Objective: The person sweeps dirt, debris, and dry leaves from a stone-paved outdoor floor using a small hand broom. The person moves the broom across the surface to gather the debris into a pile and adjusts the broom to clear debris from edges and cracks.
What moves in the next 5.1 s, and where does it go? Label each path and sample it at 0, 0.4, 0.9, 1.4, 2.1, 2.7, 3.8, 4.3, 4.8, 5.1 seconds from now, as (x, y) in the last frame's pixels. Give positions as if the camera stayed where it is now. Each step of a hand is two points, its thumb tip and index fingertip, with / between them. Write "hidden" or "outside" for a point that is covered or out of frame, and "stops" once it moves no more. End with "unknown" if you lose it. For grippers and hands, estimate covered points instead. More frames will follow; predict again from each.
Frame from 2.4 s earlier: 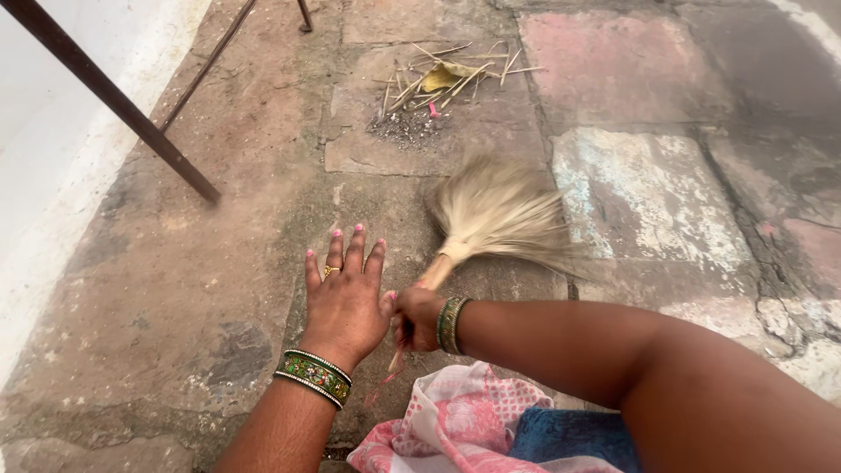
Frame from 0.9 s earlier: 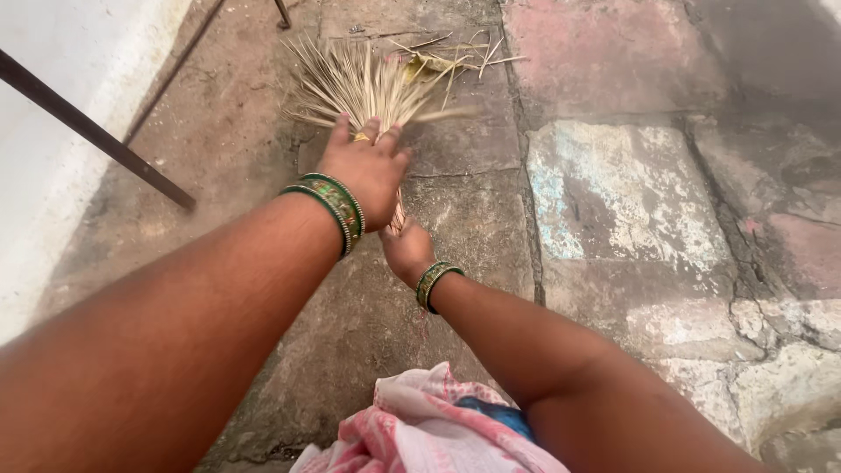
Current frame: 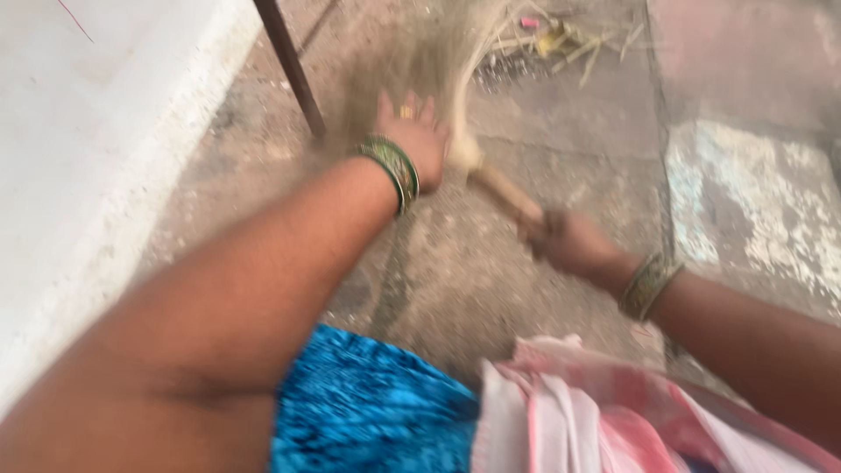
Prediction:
straw hand broom: (457, 142) (460, 119) (379, 147) (461, 106) (279, 232) (281, 59) (219, 213) (317, 82) (300, 176) (456, 167)
left hand: (429, 161)/(443, 120) (425, 133)/(418, 88) (405, 108)/(386, 77) (348, 130)/(337, 92) (287, 119)/(269, 72) (288, 103)/(255, 70) (310, 126)/(298, 81) (331, 129)/(305, 86) (350, 144)/(346, 108) (354, 151)/(359, 118)
right hand: (523, 230)/(534, 234) (485, 205)/(505, 203) (441, 189)/(455, 199) (479, 190)/(497, 201) (409, 257)/(418, 256) (336, 132)/(340, 137) (341, 244)/(342, 229) (351, 144)/(366, 148) (392, 220)/(413, 222) (522, 196)/(540, 203)

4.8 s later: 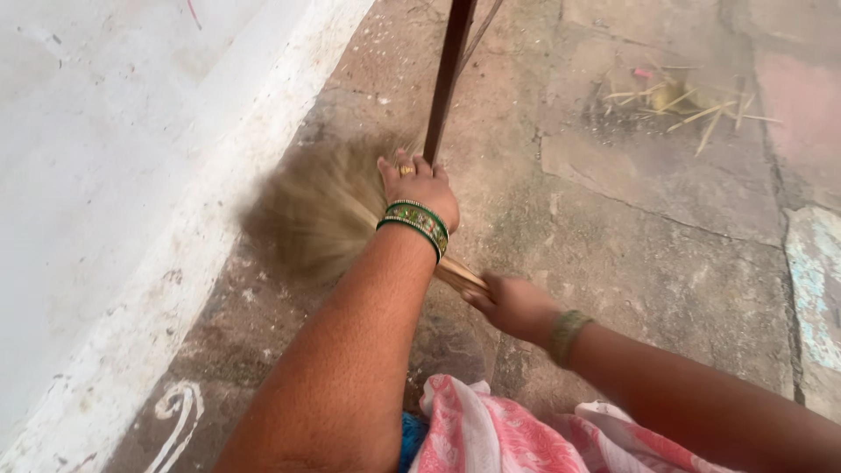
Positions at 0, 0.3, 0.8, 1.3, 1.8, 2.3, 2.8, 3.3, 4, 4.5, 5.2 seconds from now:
straw hand broom: (368, 230) (540, 238) (484, 149) (534, 220) (295, 305) (327, 145) (495, 247) (602, 258) (654, 196) (675, 112) outside
left hand: (440, 206)/(435, 162) (446, 217)/(451, 176) (443, 218)/(456, 173) (426, 212)/(420, 159) (407, 186)/(398, 136) (423, 188)/(397, 130) (441, 234)/(446, 220) (519, 258)/(533, 204) (672, 205)/(698, 170) (703, 244)/(713, 196) (789, 257)/(815, 208)
right hand: (472, 297)/(491, 298) (624, 288)/(636, 294) (540, 203)/(555, 211) (557, 339)/(569, 327) (454, 336)/(462, 322) (423, 231)/(437, 220) (585, 293)/(586, 293) (732, 280)/(751, 277) (725, 236)/(733, 243) (724, 188)/(727, 188) (774, 253)/(770, 252)

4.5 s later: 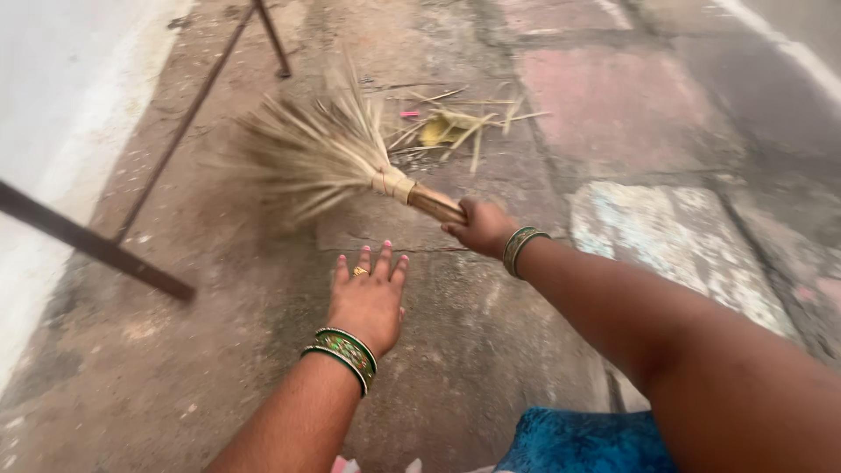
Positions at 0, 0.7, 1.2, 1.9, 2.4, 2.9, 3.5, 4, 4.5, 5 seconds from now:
straw hand broom: (372, 173) (629, 269) (704, 143) (526, 124) (417, 118) (372, 231) (281, 198) (389, 176) (441, 202) (383, 260)
pile of dry leaves and straw debris: (444, 129) (444, 129) (444, 129) (429, 122) (378, 105) (345, 113) stops
left hand: (400, 308)/(403, 253) (476, 295)/(487, 238) (503, 251)/(533, 215) (474, 270)/(470, 224) (382, 258)/(378, 213) (368, 297)/(364, 259) (311, 310)/(296, 262) (322, 328)/(313, 277) (364, 329)/(347, 280) (376, 337)/(359, 286)
right hand: (444, 228)/(456, 223) (543, 257)/(540, 257) (655, 222)/(657, 220) (506, 218)/(519, 216) (423, 200)/(434, 207) (457, 248)/(470, 256) (331, 245)/(346, 239) (463, 217)/(480, 212) (529, 223)/(540, 236) (484, 267)/(503, 268)

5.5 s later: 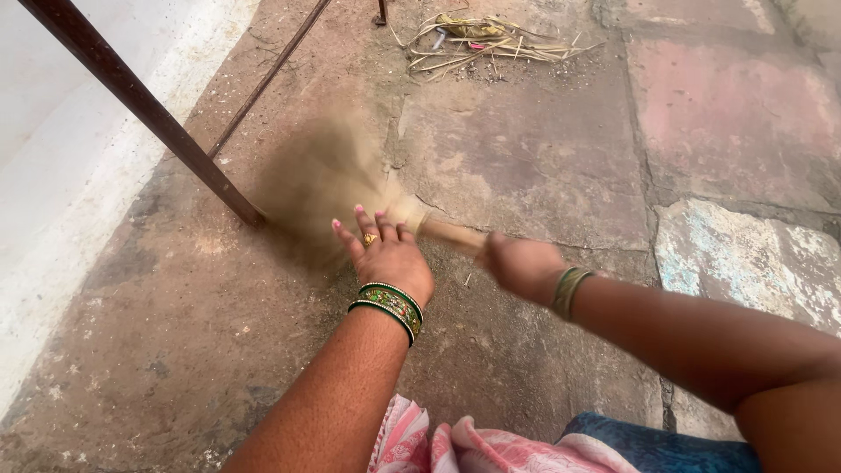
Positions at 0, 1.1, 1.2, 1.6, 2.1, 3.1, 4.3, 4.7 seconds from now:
straw hand broom: (388, 208) (354, 252) (365, 232) (418, 189) (324, 301) (580, 179) (408, 187) (423, 118)
left hand: (405, 269)/(398, 221) (387, 275)/(379, 225) (385, 276)/(376, 227) (370, 272)/(359, 225) (376, 278)/(368, 232) (410, 302)/(406, 252) (385, 256)/(382, 214) (419, 195)/(411, 158)
right hand: (501, 263)/(517, 265) (464, 270)/(489, 274) (463, 264)/(482, 258) (490, 278)/(489, 278) (478, 316)/(489, 308) (654, 241)/(667, 251) (435, 247)/(454, 252) (442, 183)/(460, 189)

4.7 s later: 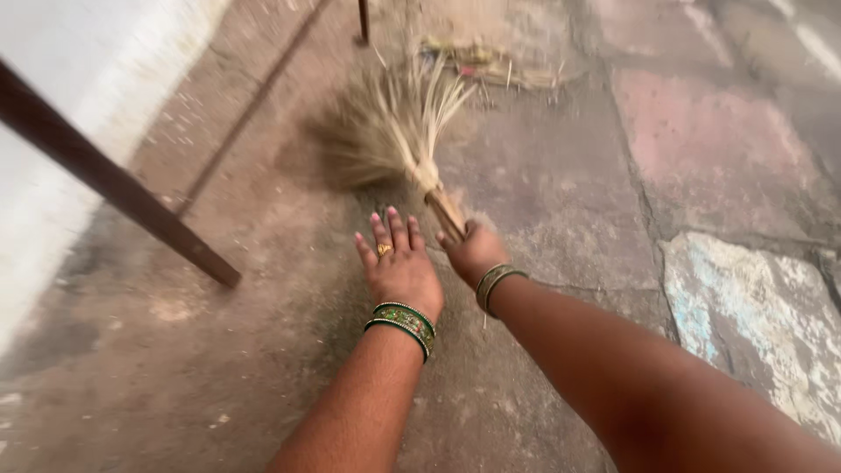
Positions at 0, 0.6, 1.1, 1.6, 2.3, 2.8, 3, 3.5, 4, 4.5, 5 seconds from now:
straw hand broom: (415, 160) (478, 134) (517, 115) outside hidden hidden hidden hidden hidden hidden hidden
left hand: (417, 259)/(406, 213) (454, 231)/(441, 176) (475, 256)/(425, 207) outside unknown
right hand: (440, 236)/(460, 240) (476, 187)/(494, 194) (483, 245)/(504, 248) outside unknown

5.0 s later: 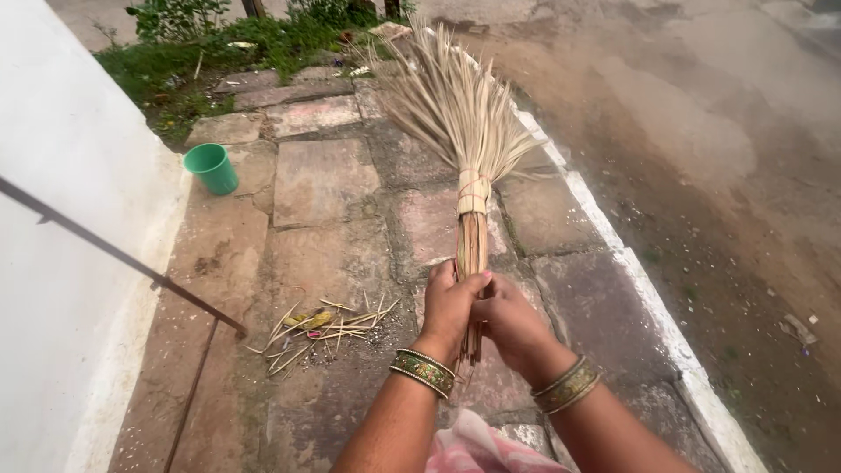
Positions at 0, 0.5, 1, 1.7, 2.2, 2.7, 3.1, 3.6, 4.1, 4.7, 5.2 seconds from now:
straw hand broom: (473, 184) (473, 171) (486, 180) (575, 319) (537, 316) (593, 362) (624, 339) (606, 352) (715, 389) (548, 314) (548, 351)
left hand: (483, 273)/(475, 267) (476, 251)/(473, 245) (479, 245)/(478, 241) (547, 312)/(527, 291) (549, 348)/(532, 329) (569, 362)/(558, 339) (574, 362)/(565, 340) (580, 368)/(573, 346) (578, 371)/(575, 348) (549, 366)/(542, 346) (485, 368)/(473, 352)
right hand: (464, 306)/(459, 286) (459, 270)/(454, 250) (464, 251)/(466, 238) (557, 340)/(544, 338) (544, 354)/(542, 350) (582, 390)/(583, 396) (622, 394)/(624, 400) (603, 386)/(613, 394) (699, 421)/(722, 438) (573, 350)/(580, 350) (536, 386)/(537, 389)

